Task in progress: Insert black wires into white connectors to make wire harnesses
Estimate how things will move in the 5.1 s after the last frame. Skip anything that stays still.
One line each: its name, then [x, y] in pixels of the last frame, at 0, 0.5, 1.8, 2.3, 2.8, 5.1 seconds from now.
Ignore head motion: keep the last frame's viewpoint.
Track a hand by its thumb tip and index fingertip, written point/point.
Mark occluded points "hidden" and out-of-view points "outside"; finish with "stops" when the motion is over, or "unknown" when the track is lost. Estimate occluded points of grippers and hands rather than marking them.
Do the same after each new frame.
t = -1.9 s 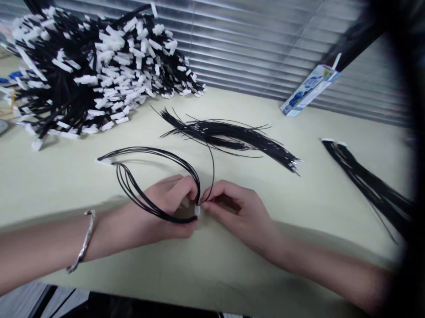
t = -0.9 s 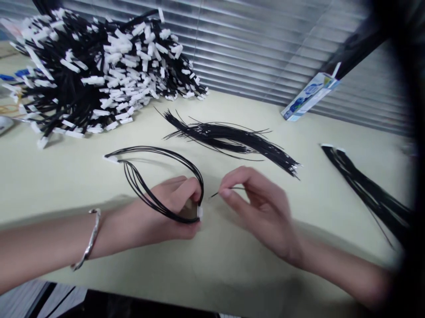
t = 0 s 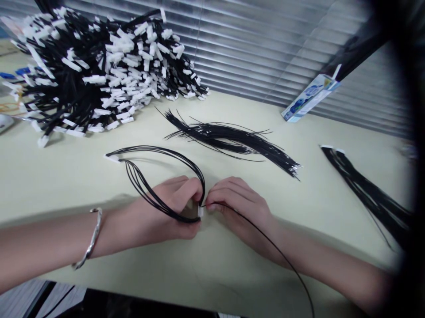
single black wire: [274, 245] [269, 252] [265, 248] [260, 254] [262, 254] [235, 170]

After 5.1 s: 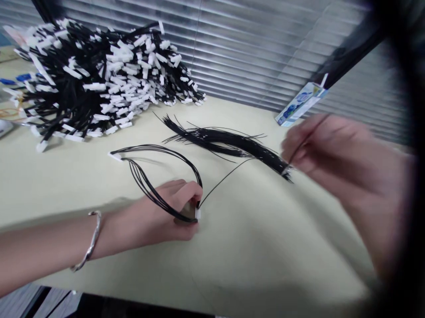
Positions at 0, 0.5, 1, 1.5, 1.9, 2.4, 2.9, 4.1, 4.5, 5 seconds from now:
single black wire: [229, 173] [230, 172] [230, 173] [230, 172] [230, 172] [228, 171] [224, 171] [219, 171] [224, 176] [224, 175]
single black wire: hidden [272, 180] [273, 186] [283, 204] [285, 213] [280, 196] [294, 170] [217, 158] [223, 164] [225, 165]

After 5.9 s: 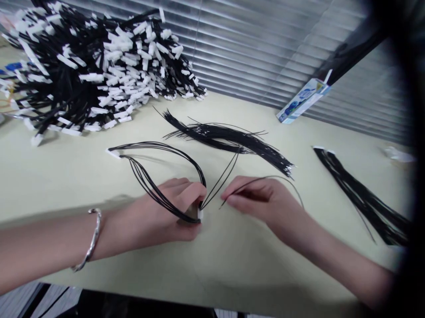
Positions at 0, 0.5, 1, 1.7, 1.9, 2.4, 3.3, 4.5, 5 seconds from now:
single black wire: [269, 178] [278, 222] [275, 231] [268, 242] [267, 242] [258, 239] [216, 156] [217, 162] [216, 160]
right hand: [227, 196]/[224, 197] [212, 211]/[207, 213] [212, 213]/[205, 214] [219, 213]/[201, 213] [217, 213]/[200, 215] [206, 215]/[198, 218] [292, 174]/[291, 176] [210, 207]/[215, 210] [209, 211]/[214, 213]

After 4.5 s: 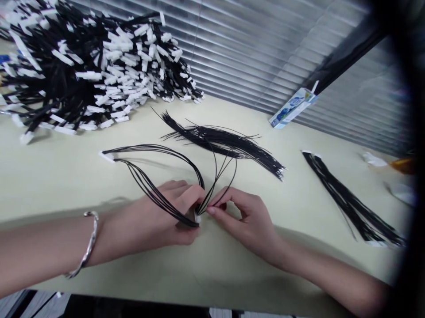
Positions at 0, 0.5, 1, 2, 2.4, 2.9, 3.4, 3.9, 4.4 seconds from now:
single black wire: [216, 163] [214, 162] [214, 163] [214, 160] [207, 158] [207, 158] [207, 159] stops
single black wire: [236, 168] [231, 169] [230, 168] [230, 166] [226, 169] [225, 170] hidden hidden hidden
single black wire: hidden hidden hidden hidden hidden [252, 165] [232, 166] [229, 168] [228, 168]
left hand: [192, 221]/[200, 209] [192, 220]/[199, 209] [192, 221]/[198, 211] [194, 218]/[205, 208] [192, 216]/[208, 203] [195, 218]/[209, 203] [196, 218]/[207, 203] [196, 221]/[209, 204] [196, 217]/[205, 205]
right hand: [209, 208]/[214, 211] [208, 212]/[213, 214] [206, 212]/[213, 215] [225, 172]/[224, 181] [273, 169]/[273, 172] [269, 164]/[258, 160] [216, 206]/[221, 208] [212, 208]/[214, 211] [207, 220]/[209, 221]

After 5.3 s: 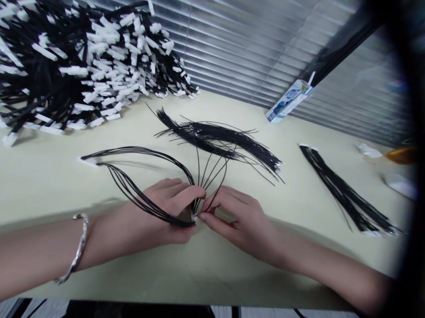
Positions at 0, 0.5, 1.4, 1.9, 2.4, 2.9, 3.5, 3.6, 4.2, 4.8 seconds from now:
single black wire: hidden hidden hidden [246, 161] [213, 165] stops
right hand: [202, 215]/[209, 217] [201, 214]/[209, 218] [227, 167]/[225, 175] [262, 176]/[269, 184] [204, 205]/[209, 206] [203, 209]/[206, 212] [205, 208]/[207, 212] [204, 210]/[207, 212] [202, 211]/[207, 213] [197, 217]/[204, 219]

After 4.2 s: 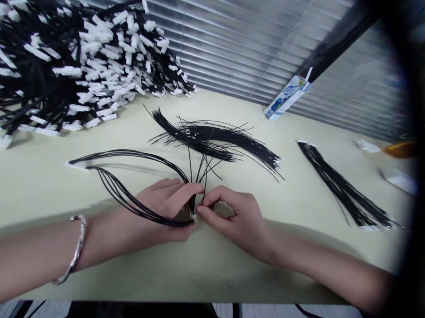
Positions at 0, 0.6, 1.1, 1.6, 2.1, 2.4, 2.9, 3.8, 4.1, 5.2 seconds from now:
single black wire: hidden hidden hidden [212, 157] [211, 177] [216, 174] [214, 175] [214, 180] [214, 181] [207, 180]
right hand: [199, 209]/[204, 212] [194, 216]/[201, 218] [230, 171]/[216, 189] [226, 167]/[221, 175] [204, 217]/[208, 215] [206, 207]/[209, 208] [204, 207]/[209, 209] [204, 211]/[200, 218] [206, 211]/[201, 219] [197, 219]/[200, 223]

